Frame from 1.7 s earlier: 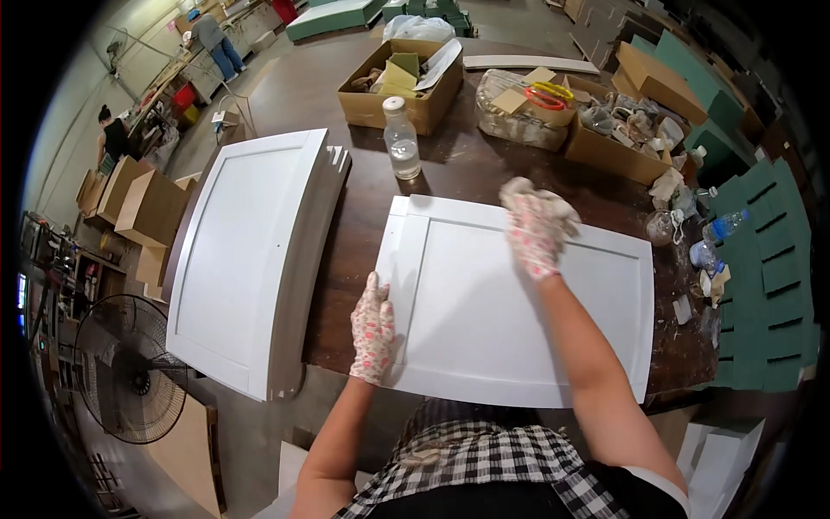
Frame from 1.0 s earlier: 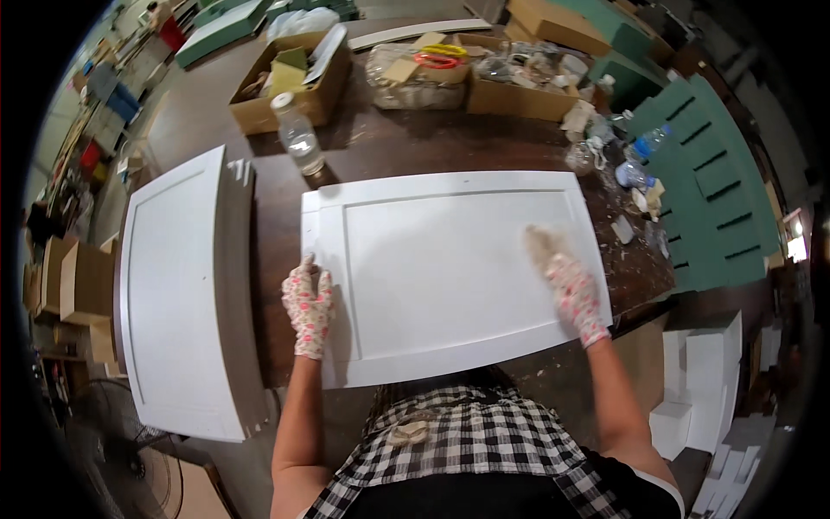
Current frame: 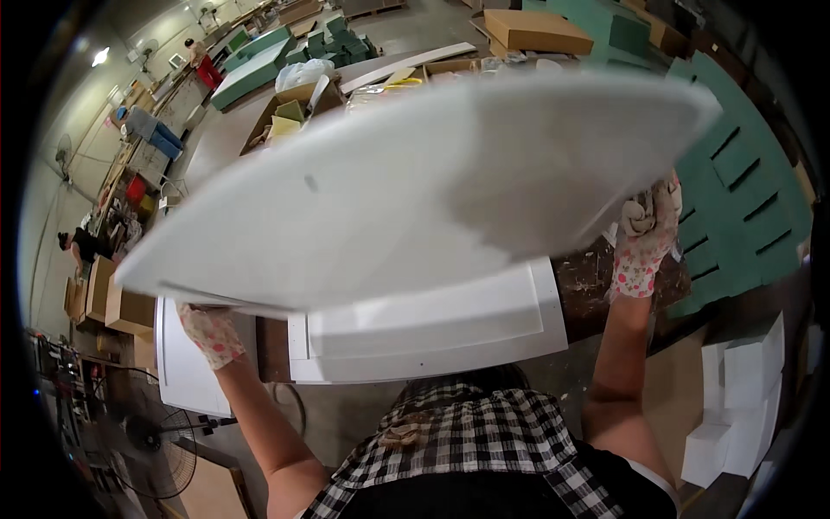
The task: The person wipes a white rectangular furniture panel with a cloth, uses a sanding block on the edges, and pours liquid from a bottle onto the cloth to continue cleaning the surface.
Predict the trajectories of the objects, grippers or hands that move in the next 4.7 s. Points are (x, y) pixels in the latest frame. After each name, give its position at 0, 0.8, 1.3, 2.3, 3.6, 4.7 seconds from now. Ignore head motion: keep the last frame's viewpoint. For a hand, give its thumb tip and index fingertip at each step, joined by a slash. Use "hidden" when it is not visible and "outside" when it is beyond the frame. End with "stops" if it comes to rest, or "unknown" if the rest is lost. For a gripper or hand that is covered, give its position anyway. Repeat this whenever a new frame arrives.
white framed cabinet panel: (415, 195) (418, 305) (251, 273) (195, 300) stops
crumpled beige cloth: (641, 214) (591, 252) (443, 167) (431, 253) (428, 249) (420, 231)
gray sanding block: (615, 236) (615, 236) (615, 236) (615, 236) (611, 236) (531, 190)
left hand: (191, 283)/(191, 266) (294, 351)/(306, 337) (207, 407)/(211, 393) (222, 334)/(214, 310) (424, 234)/(431, 216) (461, 222)/(451, 198)
right hand: (650, 200)/(652, 180) (580, 246)/(571, 240) (429, 135)/(418, 137) (440, 256)/(436, 241) (607, 243)/(616, 226) (523, 205)/(525, 183)

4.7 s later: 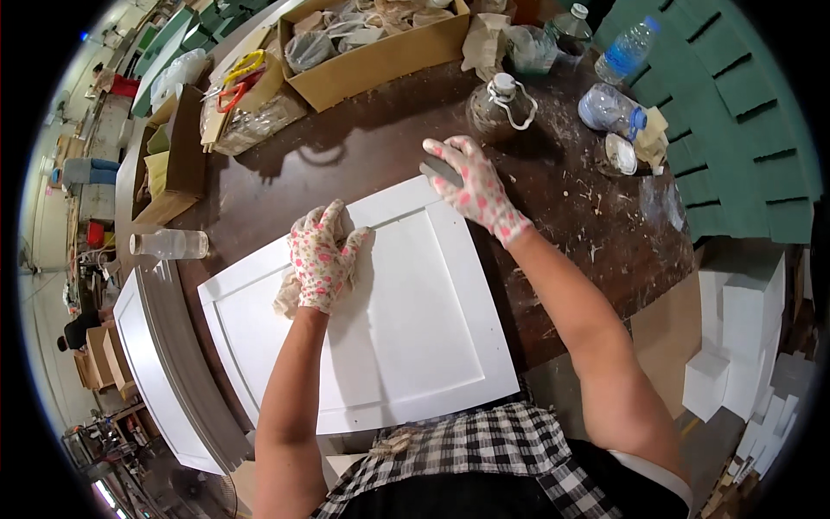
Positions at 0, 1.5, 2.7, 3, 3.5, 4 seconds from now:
crumpled beige cloth: (309, 270) (305, 259) (243, 354) (249, 348) (253, 344) (314, 388)
gray sanding block: (442, 171) (432, 422) (370, 427) (256, 437) (477, 391) (350, 335)
left hand: (358, 236)/(337, 207) (358, 220)/(336, 199) (232, 339)/(229, 326) (237, 337)/(237, 324) (244, 334)/(240, 321) (370, 418)/(347, 382)
right hand: (438, 189)/(434, 157) (449, 407)/(454, 389) (379, 426)/(360, 416) (270, 439)/(258, 432) (473, 386)/(476, 376) (359, 349)/(339, 324)

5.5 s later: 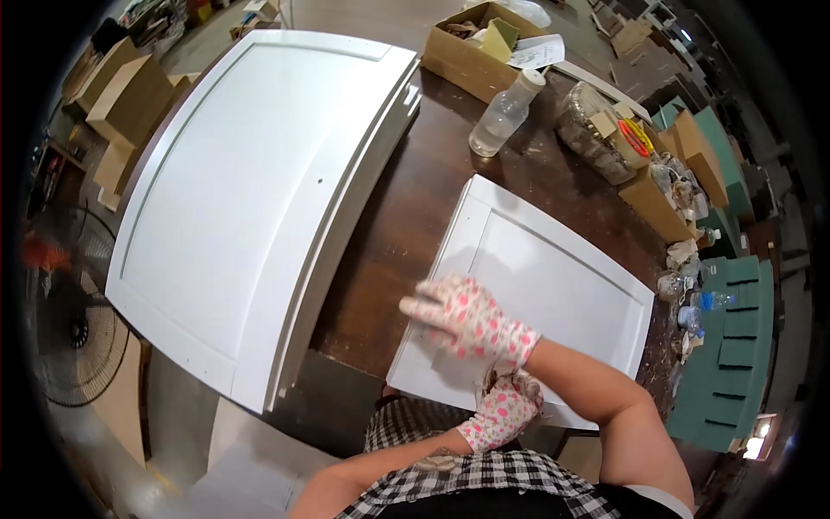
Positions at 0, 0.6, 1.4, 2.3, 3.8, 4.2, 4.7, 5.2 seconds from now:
crumpled beige cloth: (512, 385) (498, 388) (478, 381) (498, 378) (419, 286) (420, 287) (433, 275) (424, 261)
gray sanding block: (428, 309) (495, 155) (630, 276) (507, 176) (548, 241) (558, 245) (599, 278) (637, 331)
left hand: (530, 410)/(533, 398) (521, 406)/(521, 397) (502, 421)/(516, 400) (521, 415)/(530, 401) (474, 281)/(470, 270) (473, 277)/(468, 265) (453, 276)/(449, 255) (432, 267)/(427, 243)
right hand: (439, 319)/(415, 287) (487, 169)/(493, 149) (626, 276)/(634, 264) (504, 186)/(506, 162) (545, 252)/(546, 224) (553, 251)/(552, 225) (594, 290)/(596, 267) (631, 340)/(637, 322)

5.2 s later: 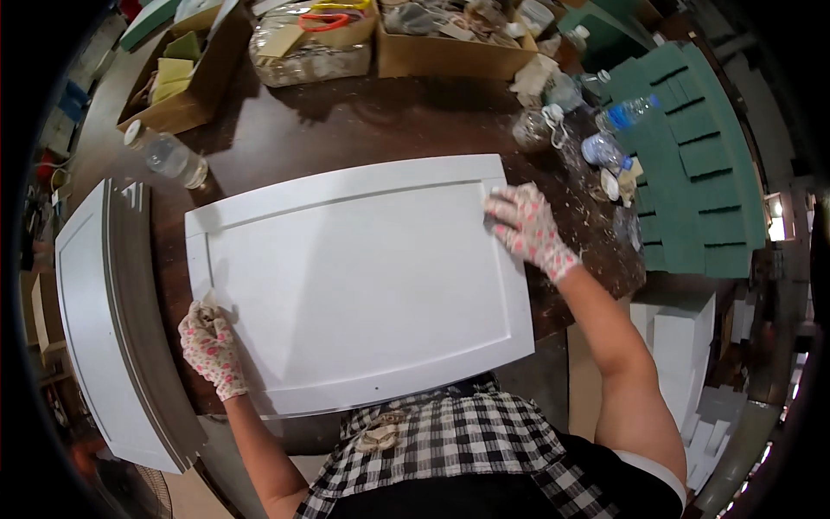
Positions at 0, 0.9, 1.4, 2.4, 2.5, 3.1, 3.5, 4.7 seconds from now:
crumpled beige cloth: (205, 318) (199, 319) (197, 321) (196, 314) (198, 313) (201, 315) (228, 305) (243, 318)
gray sanding block: (495, 215) (500, 276) (514, 343) (500, 352) (451, 364) (383, 382) (278, 390) (532, 327)
left hand: (215, 316)/(197, 303) (205, 314)/(195, 308) (203, 313)/(192, 307) (205, 307)/(194, 302) (206, 306)/(194, 299) (212, 304)/(200, 298) (238, 300)/(228, 292) (287, 302)/(280, 301)
right hand: (495, 230)/(487, 206) (497, 293)/(491, 275) (512, 363)/(502, 344) (497, 370)/(488, 345) (452, 384)/(441, 358) (387, 399)/(367, 373) (290, 406)/(270, 383) (529, 327)/(530, 304)

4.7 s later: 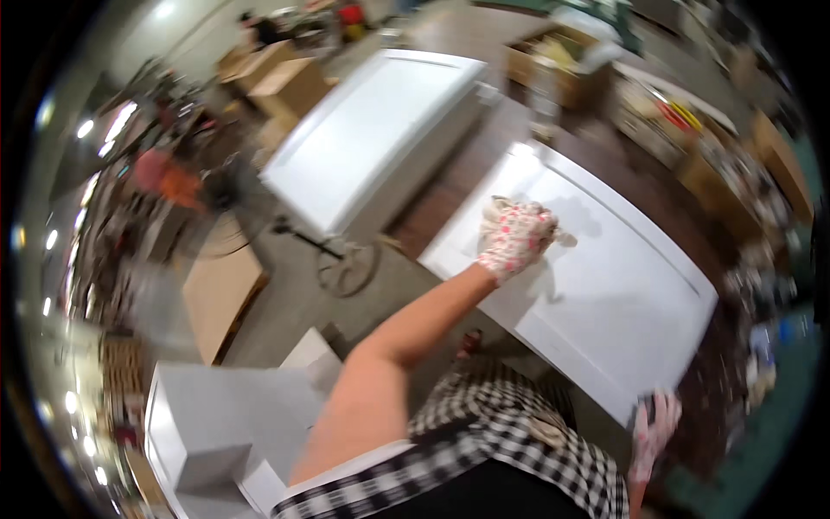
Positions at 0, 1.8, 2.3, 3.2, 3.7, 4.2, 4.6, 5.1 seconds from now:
white framed cabinet panel: (590, 279) (590, 279) (590, 279) (590, 279) (590, 279) (590, 279) (567, 282) (556, 251)
crumpled beige cloth: (512, 221) (590, 354) (423, 228) (436, 239) (518, 177) (526, 171) (490, 174) (435, 212)
gray sanding block: (643, 411) (632, 411) (569, 367) (486, 304) (600, 387) (582, 402) (591, 394) (578, 382)
left hand: (549, 239)/(544, 235) (595, 382)/(602, 373) (465, 232)/(465, 220) (476, 238)/(477, 235) (552, 197)/(552, 185) (561, 193)/(558, 186) (529, 189)/(522, 185) (481, 213)/(477, 211)
right hand: (642, 409)/(656, 392) (624, 412)/(635, 396) (563, 371)/(575, 344) (485, 308)/(496, 283) (589, 386)/(604, 372) (583, 389)/(586, 384) (590, 384)/(590, 384) (581, 379)/(580, 363)

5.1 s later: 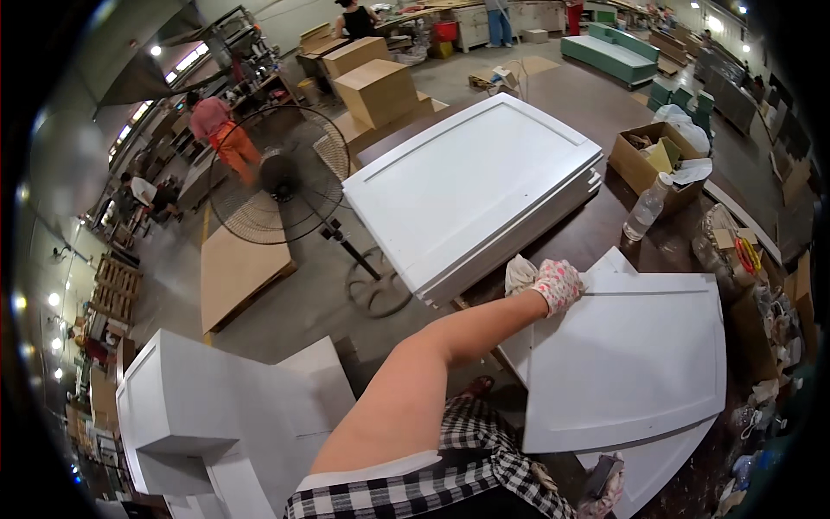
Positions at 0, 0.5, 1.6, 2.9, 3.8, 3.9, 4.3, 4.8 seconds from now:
white framed cabinet panel: (629, 357) (632, 368) (653, 395) stops
crumpled beige cloth: (528, 276) (512, 342) (556, 359) (554, 353) (558, 353) stops
gray sanding block: (602, 476) (598, 468) (571, 437) (570, 439) (579, 454) (547, 435) (554, 437) (567, 466)
left hand: (572, 294)/(567, 290) (549, 372)/(550, 364) (597, 396)/(610, 365) (596, 382)/(610, 367) (601, 382)/(614, 366) stops
right hand: (606, 475)/(609, 459) (600, 466)/(609, 453) (564, 441)/(587, 431) (572, 446)/(594, 439) (572, 456)/(595, 447) (543, 443)/(564, 430) (542, 441)/(565, 426) (555, 461)/(571, 450)

